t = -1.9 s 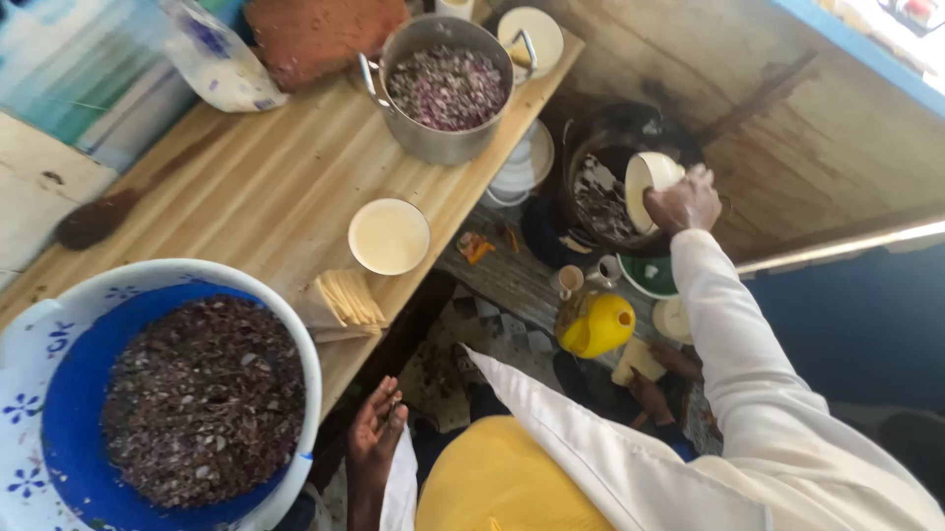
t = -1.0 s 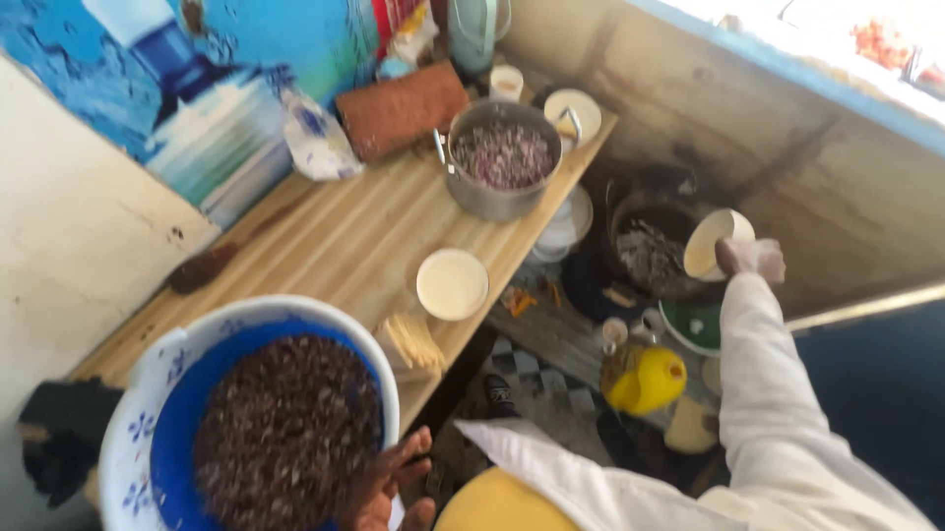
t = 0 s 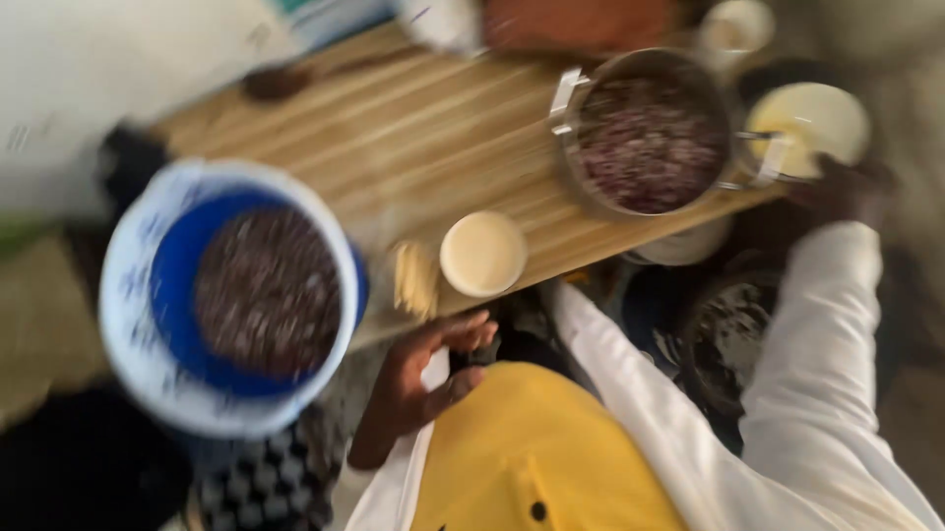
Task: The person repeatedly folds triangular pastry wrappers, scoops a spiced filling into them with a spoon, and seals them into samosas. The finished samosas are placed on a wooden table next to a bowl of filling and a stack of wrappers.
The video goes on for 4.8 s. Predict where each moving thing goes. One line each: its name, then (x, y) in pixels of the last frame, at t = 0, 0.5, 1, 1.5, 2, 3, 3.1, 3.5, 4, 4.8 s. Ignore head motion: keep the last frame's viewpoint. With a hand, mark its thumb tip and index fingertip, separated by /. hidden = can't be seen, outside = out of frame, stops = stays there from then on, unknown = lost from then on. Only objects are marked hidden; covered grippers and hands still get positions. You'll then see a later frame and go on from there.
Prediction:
small white bowl with yellow residue: (808, 131) (746, 146) (662, 165) (539, 194) stops
blue and white basin of filling: (230, 298) (230, 298) (249, 337) (175, 353) stops
small metal spoon: hidden hidden hidden hidden hidden hidden hidden hidden (356, 357) (375, 339)
samosa pastry wrapper with brown spots: hidden hidden hidden (216, 233) (169, 397) (63, 453) (61, 466) (49, 484) (108, 451) (121, 447)
left hand: (478, 376)/(477, 315) (197, 415)/(36, 399) (138, 427)/(83, 417) (67, 411)/(47, 388) (175, 410)/(143, 331) (98, 488)/(85, 432) (92, 499)/(79, 437) (82, 506)/(53, 447) (133, 470)/(105, 420) (148, 470)/(109, 410)
right hand: (807, 167)/(842, 143) (638, 204)/(652, 180) (363, 362)/(353, 346) (255, 266)/(255, 266) (156, 381)/(147, 350) (272, 359)/(279, 351) (291, 372)/(295, 363) (273, 380)/(267, 378) (212, 413)/(212, 404) (256, 382)/(257, 381)

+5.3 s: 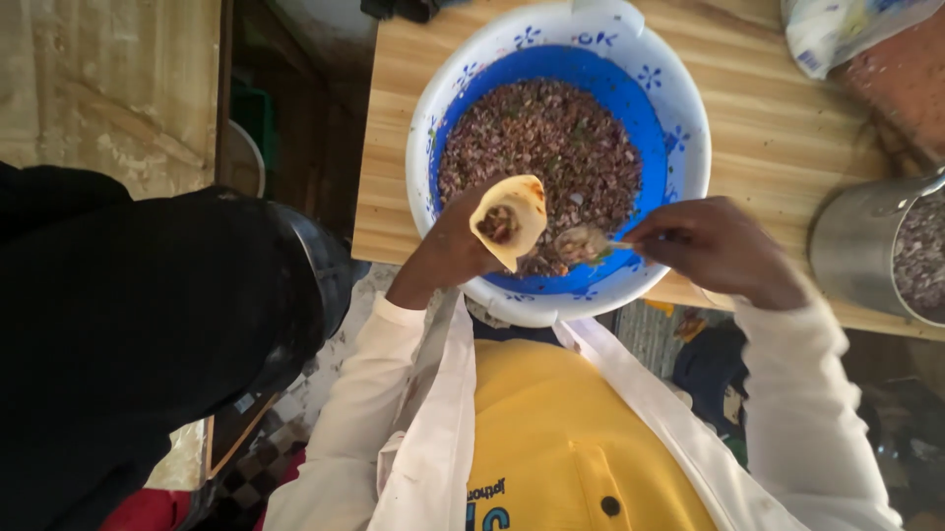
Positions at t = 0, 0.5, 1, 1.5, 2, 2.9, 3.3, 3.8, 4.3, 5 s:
small metal spoon: (602, 243) (642, 193) (572, 190) stops
samosa pastry wrapper with brown spots: (508, 220) (555, 233) (567, 218) (588, 223) (608, 260) (606, 249) (612, 244) (679, 283) (692, 268) (737, 302)
left hand: (525, 259)/(529, 188) (564, 279)/(580, 199) (591, 273)/(597, 231) (628, 286)/(644, 253) (663, 277)/(678, 260) (674, 255)/(669, 229) (688, 261)/(690, 231) (746, 313)/(762, 270) (740, 306)/(762, 252) (831, 358)/(835, 324)
right hand: (645, 248)/(633, 238) (660, 216)/(655, 192) (640, 278)/(679, 232) (667, 293)/(666, 208) (677, 281)/(695, 239) (738, 335)/(756, 308) (714, 313)/(738, 307) outside (719, 353)/(772, 286) (822, 361)/(879, 336)

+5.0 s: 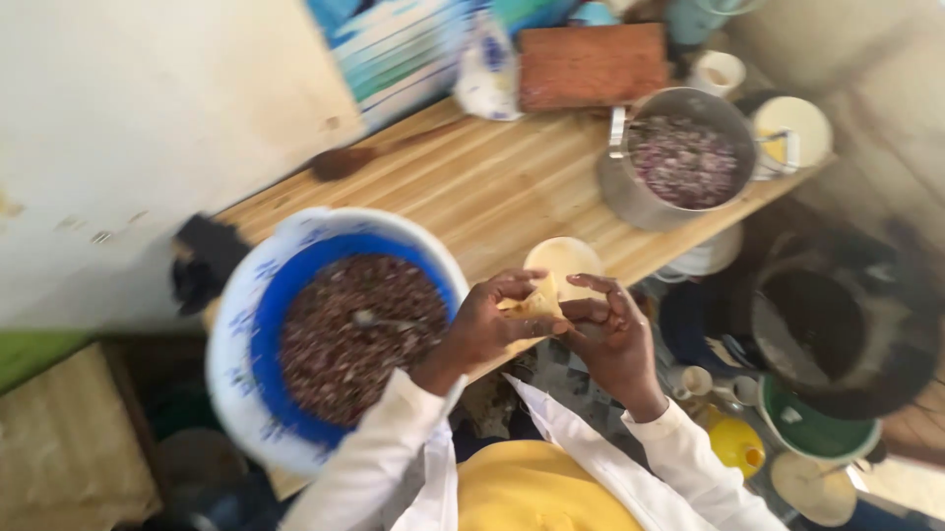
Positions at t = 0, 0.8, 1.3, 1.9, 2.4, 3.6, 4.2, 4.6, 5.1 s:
small metal spoon: (384, 322) (384, 322) (384, 322) (384, 322) (384, 322) (384, 322) (379, 316) (376, 312) (407, 347)
samosa pastry wrapper with brown spots: (537, 302) (531, 177) stops
pale samosa pastry wrapper: hidden hidden hidden hidden hidden (391, 331) (288, 381) (260, 426) (246, 438)
left hand: (552, 324)/(546, 294) (485, 167)/(478, 132) (369, 386)/(363, 378) (376, 377)/(370, 372) (428, 368)/(426, 357) (404, 346)/(380, 312) (338, 451)/(322, 385) (296, 450)/(246, 398) (288, 453)/(243, 409)
right hand: (555, 328)/(573, 280) (583, 276)/(584, 251) (485, 326)/(475, 300) (508, 314)/(502, 292) (494, 316)/(489, 296) (403, 333)/(389, 305) (334, 316)/(336, 308) (386, 317)/(384, 305) (415, 341)/(408, 343)

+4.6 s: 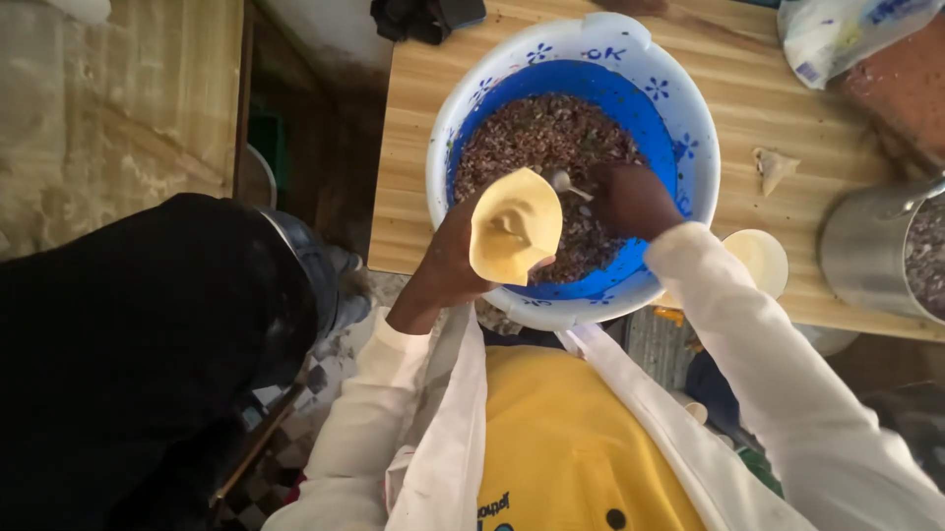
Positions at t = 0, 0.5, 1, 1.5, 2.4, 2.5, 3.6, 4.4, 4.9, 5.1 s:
small metal spoon: (574, 189) (583, 241) (590, 269) (602, 226) hidden hidden (633, 235) stops
pale samosa pastry wrapper: (515, 226) (503, 226) (503, 221) (566, 234) (607, 238) (616, 245) (613, 256) (630, 242) (722, 301) (691, 251)
left hand: (534, 271)/(519, 191) (528, 268)/(514, 200) (523, 265)/(505, 193) (581, 283)/(570, 194) (634, 299)/(647, 257) (640, 296)/(652, 265) (680, 260)/(675, 240) (702, 250)/(702, 225) (738, 339)/(768, 282) (718, 270)/(725, 235)
right hand: (597, 202)/(600, 190) (616, 245)/(602, 241) (626, 272)/(615, 264) (647, 257)/(638, 244) (668, 303)/(656, 221) (666, 313)/(650, 238) (790, 308)/(808, 293) (799, 307)/(841, 295) (786, 381)/(812, 322) (722, 323)/(769, 298)

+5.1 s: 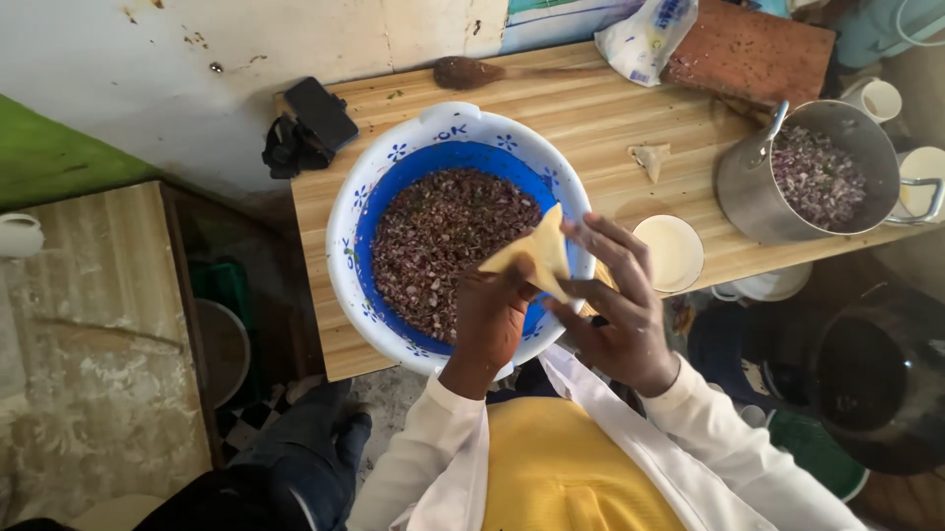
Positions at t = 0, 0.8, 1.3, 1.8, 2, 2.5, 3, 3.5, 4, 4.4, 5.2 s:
small metal spoon: (517, 253) (517, 253) (517, 253) hidden hidden hidden hidden (496, 262) (493, 306) (506, 272) (511, 313)
pale samosa pastry wrapper: (537, 254) (692, 194) (616, 187) stops
pale samosa pastry wrapper: hidden hidden hidden (590, 149) (525, 230) (456, 261) (409, 321) (390, 340) (379, 334) (417, 309) (410, 309)
left hand: (534, 268)/(536, 235) (704, 172)/(700, 173) (681, 139)/(674, 139) (552, 257)/(561, 233) (521, 249)/(537, 220) (459, 279)/(443, 220) (459, 367)/(433, 293) (434, 375)/(394, 292) (417, 362)/(360, 288) (447, 330)/(409, 272) (436, 334)/(391, 266)
right hand: (543, 312)/(555, 279) (689, 290)/(726, 251) (601, 277)/(592, 251) (597, 192)/(592, 181) (587, 220)/(579, 195) (474, 270)/(464, 245) (414, 256)/(395, 238) (507, 263)/(492, 261) (505, 302)/(483, 303) (515, 287)/(496, 279) (514, 304)/(494, 309)

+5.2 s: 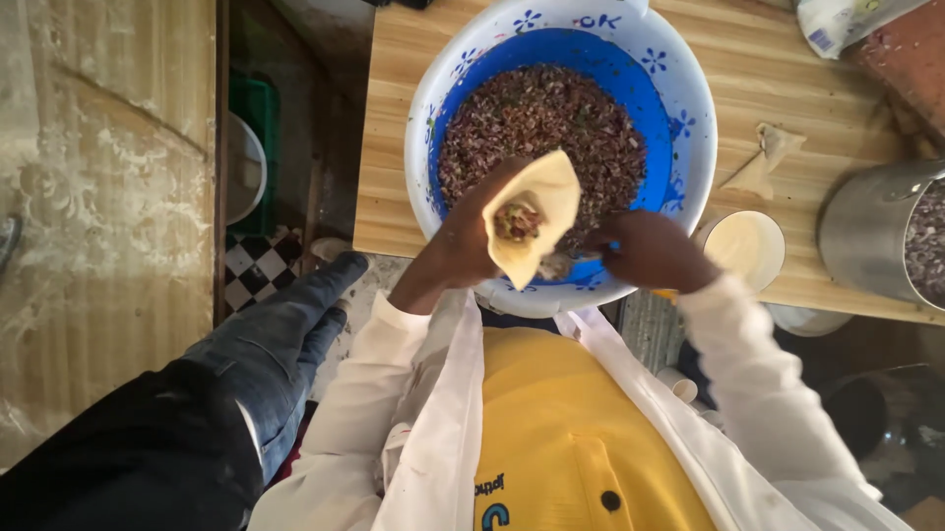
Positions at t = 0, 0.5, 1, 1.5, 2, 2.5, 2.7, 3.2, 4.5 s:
small metal spoon: (576, 260) (635, 191) (611, 160) stops
pale samosa pastry wrapper: (530, 217) (558, 225) (588, 228) (629, 224) (686, 266) (676, 244) (675, 225) (705, 222) (801, 276)
left hand: (543, 254)/(534, 162) (572, 264)/(573, 178) (603, 285)/(602, 234) (619, 267)/(630, 243) (686, 305)/(716, 271) (673, 225)/(680, 220) (667, 220)/(666, 200) (710, 239)/(710, 206) (774, 286)/(765, 272)
right hand: (612, 255)/(586, 251) (669, 229)/(660, 203) (658, 255)/(659, 223) (641, 280)/(629, 235) (712, 297)/(735, 253) (763, 286)/(788, 261) (717, 307)/(737, 286) (748, 276)/(791, 266) (807, 306)/(867, 292)

